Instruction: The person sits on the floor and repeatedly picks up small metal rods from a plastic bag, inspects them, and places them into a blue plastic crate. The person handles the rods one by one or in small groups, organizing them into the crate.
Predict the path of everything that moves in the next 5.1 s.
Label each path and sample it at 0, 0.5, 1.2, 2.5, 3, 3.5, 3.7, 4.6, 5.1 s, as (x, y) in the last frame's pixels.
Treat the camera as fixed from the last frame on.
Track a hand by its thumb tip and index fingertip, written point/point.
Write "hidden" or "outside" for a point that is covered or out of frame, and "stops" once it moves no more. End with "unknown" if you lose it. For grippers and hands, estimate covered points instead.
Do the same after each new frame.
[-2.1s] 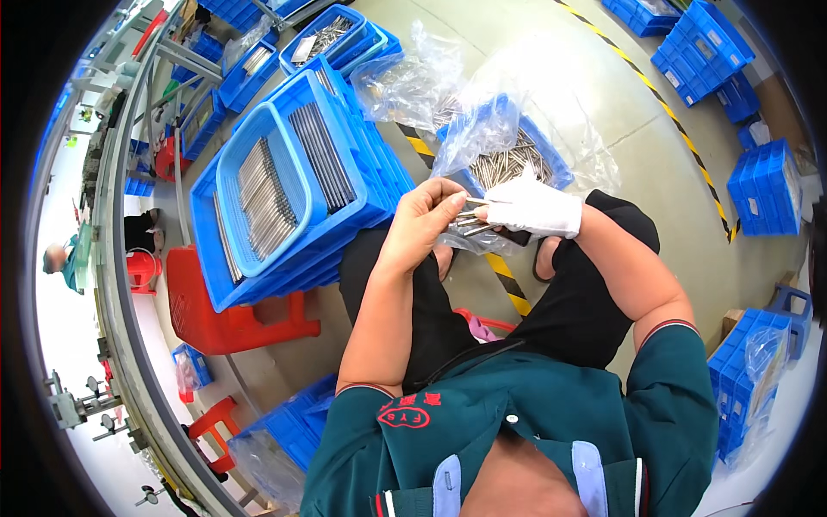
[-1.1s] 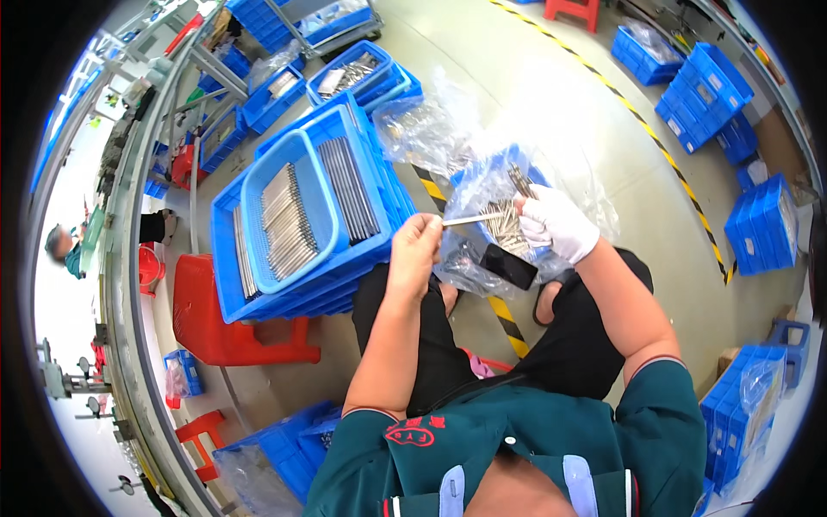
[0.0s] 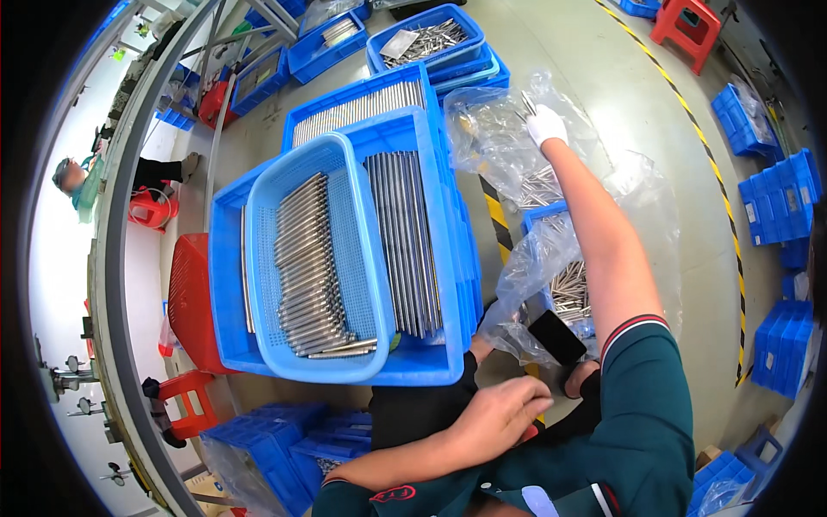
bunch of small metal rods: (529, 109) (552, 168) (578, 239) (570, 381) (584, 376) (596, 371) (595, 371) (579, 375) (567, 381)
left hand: (545, 404)/(543, 396) (551, 408)/(547, 403) (517, 319)/(535, 338) (578, 338)/(559, 335) (552, 341)/(564, 348) (563, 359)/(567, 365) (568, 363)/(570, 368) (562, 361)/(556, 361) (555, 357)/(548, 356)
right hand: (528, 118)/(531, 119) (549, 174)/(557, 169) (576, 225)/(564, 236) (562, 405)/(562, 405) (592, 396)/(592, 385) (595, 388)/(597, 380) (596, 388)/(596, 381) (585, 390)/(586, 382) (576, 397)/(585, 388)

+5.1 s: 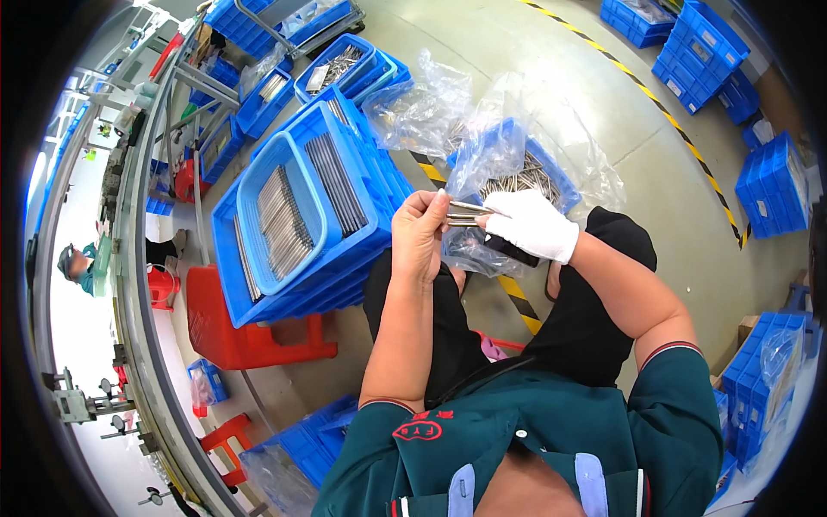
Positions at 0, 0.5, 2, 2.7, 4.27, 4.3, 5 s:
bunch of small metal rods: (469, 215) (469, 216) (282, 222) hidden hidden hidden hidden
left hand: (442, 194)/(442, 200) (449, 200)/(448, 206) (465, 199)/(458, 183) (465, 205)/(465, 200) (446, 209)/(452, 214) (446, 208)/(453, 214) (442, 214)/(450, 216)
right hand: (484, 224)/(497, 222) (484, 223)/(493, 223) (287, 224)/(291, 217) (276, 202)/(268, 201) (491, 212)/(496, 213) (491, 212)/(495, 214) (493, 195)/(500, 195)

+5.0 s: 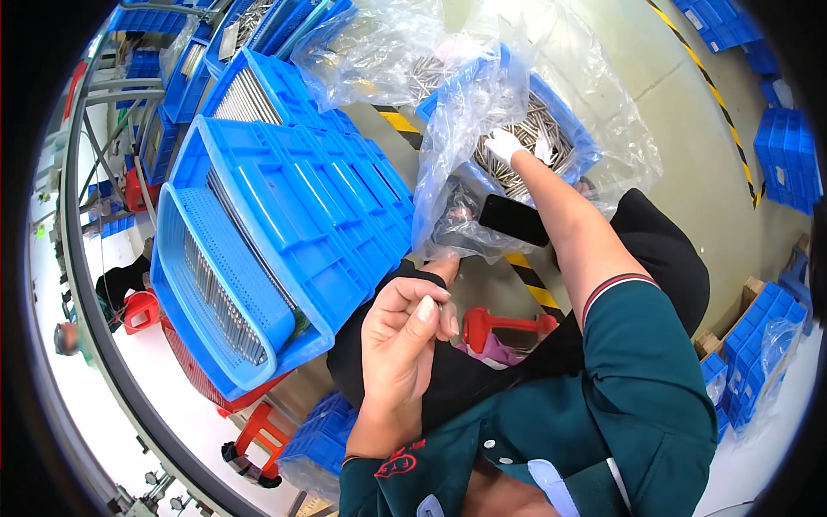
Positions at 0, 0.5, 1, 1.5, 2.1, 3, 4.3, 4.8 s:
bunch of small metal rods: hidden hidden hidden hidden (528, 145) (489, 294) (486, 273) (482, 294)
left hand: (429, 305)/(442, 296) (434, 304)/(449, 295) (442, 302)/(458, 298) (437, 307)/(452, 302) (417, 279)/(436, 272) (380, 269)/(401, 258) (415, 291)/(437, 277) (417, 319)/(436, 312)
right hand: (483, 142)/(490, 138) (514, 148)/(517, 149) (531, 156)/(534, 154) (531, 159)/(533, 155) (543, 160)/(548, 168) (501, 311)/(507, 317) (499, 313)/(504, 284) (500, 323)/(504, 293)

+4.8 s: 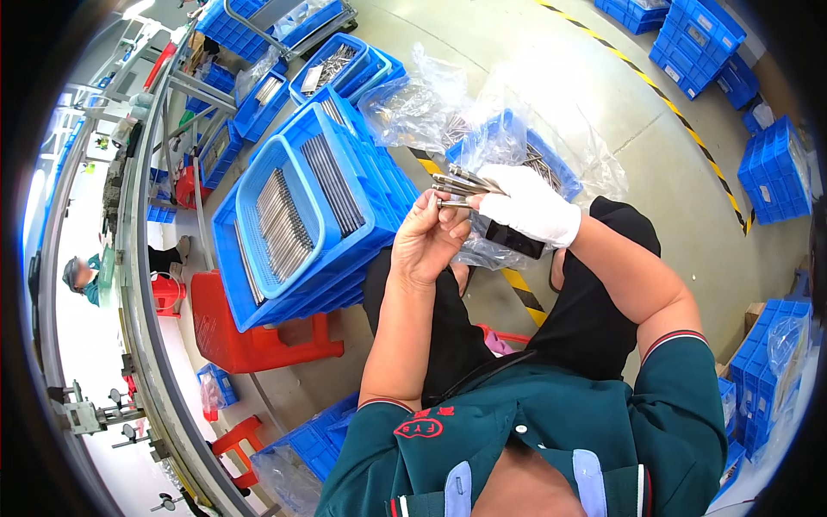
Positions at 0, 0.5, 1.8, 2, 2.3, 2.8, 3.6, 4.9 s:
bunch of small metal rods: (467, 186) (466, 191) (467, 182) (469, 178) (449, 120) (410, 88) (427, 117) (474, 190)
left hand: (430, 200)/(441, 195) (433, 204)/(440, 199) (431, 199)/(441, 195) (425, 197)/(434, 197) (435, 206)/(445, 206) (428, 220)/(438, 220) (416, 194)/(425, 192) (437, 197)/(446, 192)
right hand: (477, 202)/(482, 198) (477, 205)/(479, 201) (472, 200)/(478, 204) (473, 192)/(476, 196) (449, 130)/(453, 133) (409, 95)/(410, 102) (431, 129)/(441, 140) (485, 202)/(496, 197)

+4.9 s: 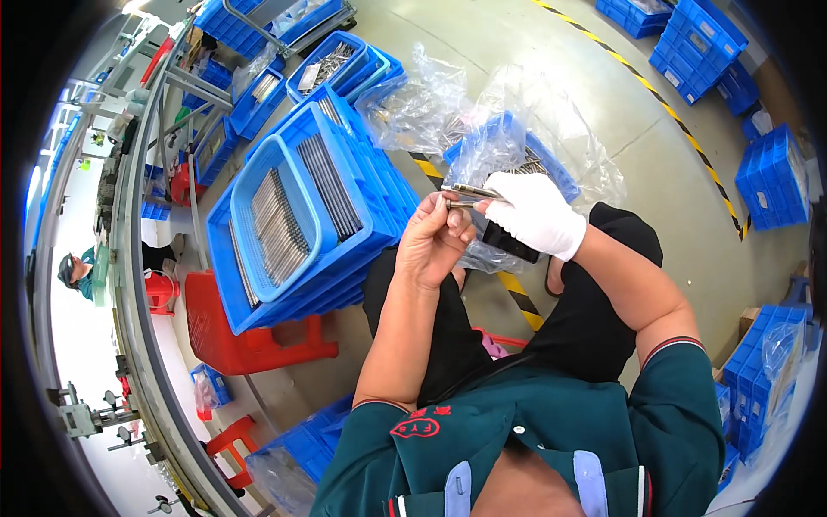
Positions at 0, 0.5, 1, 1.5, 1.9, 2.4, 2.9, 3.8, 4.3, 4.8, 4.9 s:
bunch of small metal rods: (476, 195) (475, 188) (478, 196) (474, 208) (477, 201) (469, 215) (464, 216) (465, 213) (468, 216) (469, 225) (471, 225)
left hand: (438, 201)/(448, 197) (447, 199)/(452, 195) (432, 197)/(440, 193) (438, 208)/(444, 201) (421, 198)/(427, 194) (446, 206)/(447, 205) (432, 203)/(445, 201) (439, 204)/(448, 200) (429, 202)/(433, 199) (444, 209)/(448, 203) (447, 212)/(451, 206)
right hand: (487, 208)/(498, 203) (482, 201)/(490, 199) (487, 209)/(493, 206) (484, 219)/(492, 225) (481, 213)/(490, 225) (471, 223)/(489, 229) (467, 220)/(480, 230) (466, 219)/(482, 221) (469, 220)/(489, 231) (469, 233)/(489, 232) (470, 234)/(490, 232)

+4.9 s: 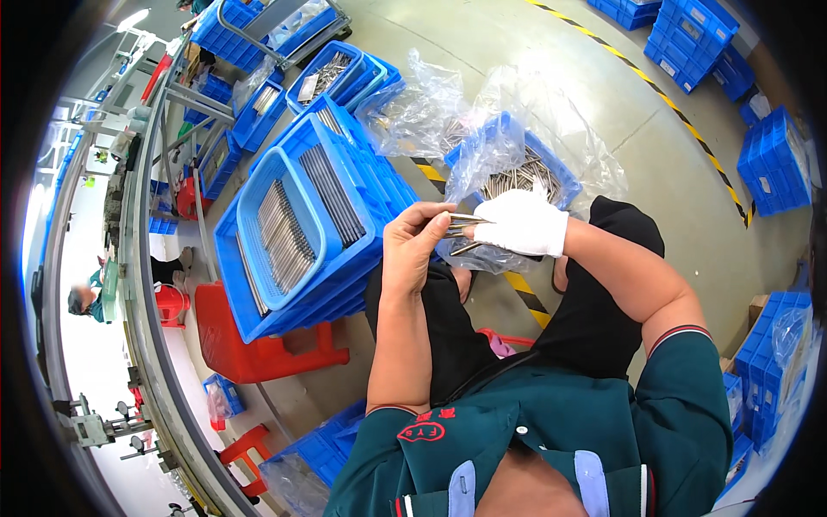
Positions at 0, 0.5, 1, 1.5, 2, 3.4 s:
bunch of small metal rods: (470, 226) (462, 209) (467, 218) (462, 202) (460, 206) (466, 193)
left hand: (446, 215)/(450, 208) (410, 195)/(427, 197) (432, 188)/(450, 194) (450, 185)/(466, 170) (421, 184)/(425, 195) (423, 199)/(439, 200)
right hand: (470, 235)/(491, 232) (469, 224)/(480, 236) (462, 229)/(468, 238) (451, 178)/(447, 184) (463, 189)/(463, 195) (477, 208)/(488, 207)

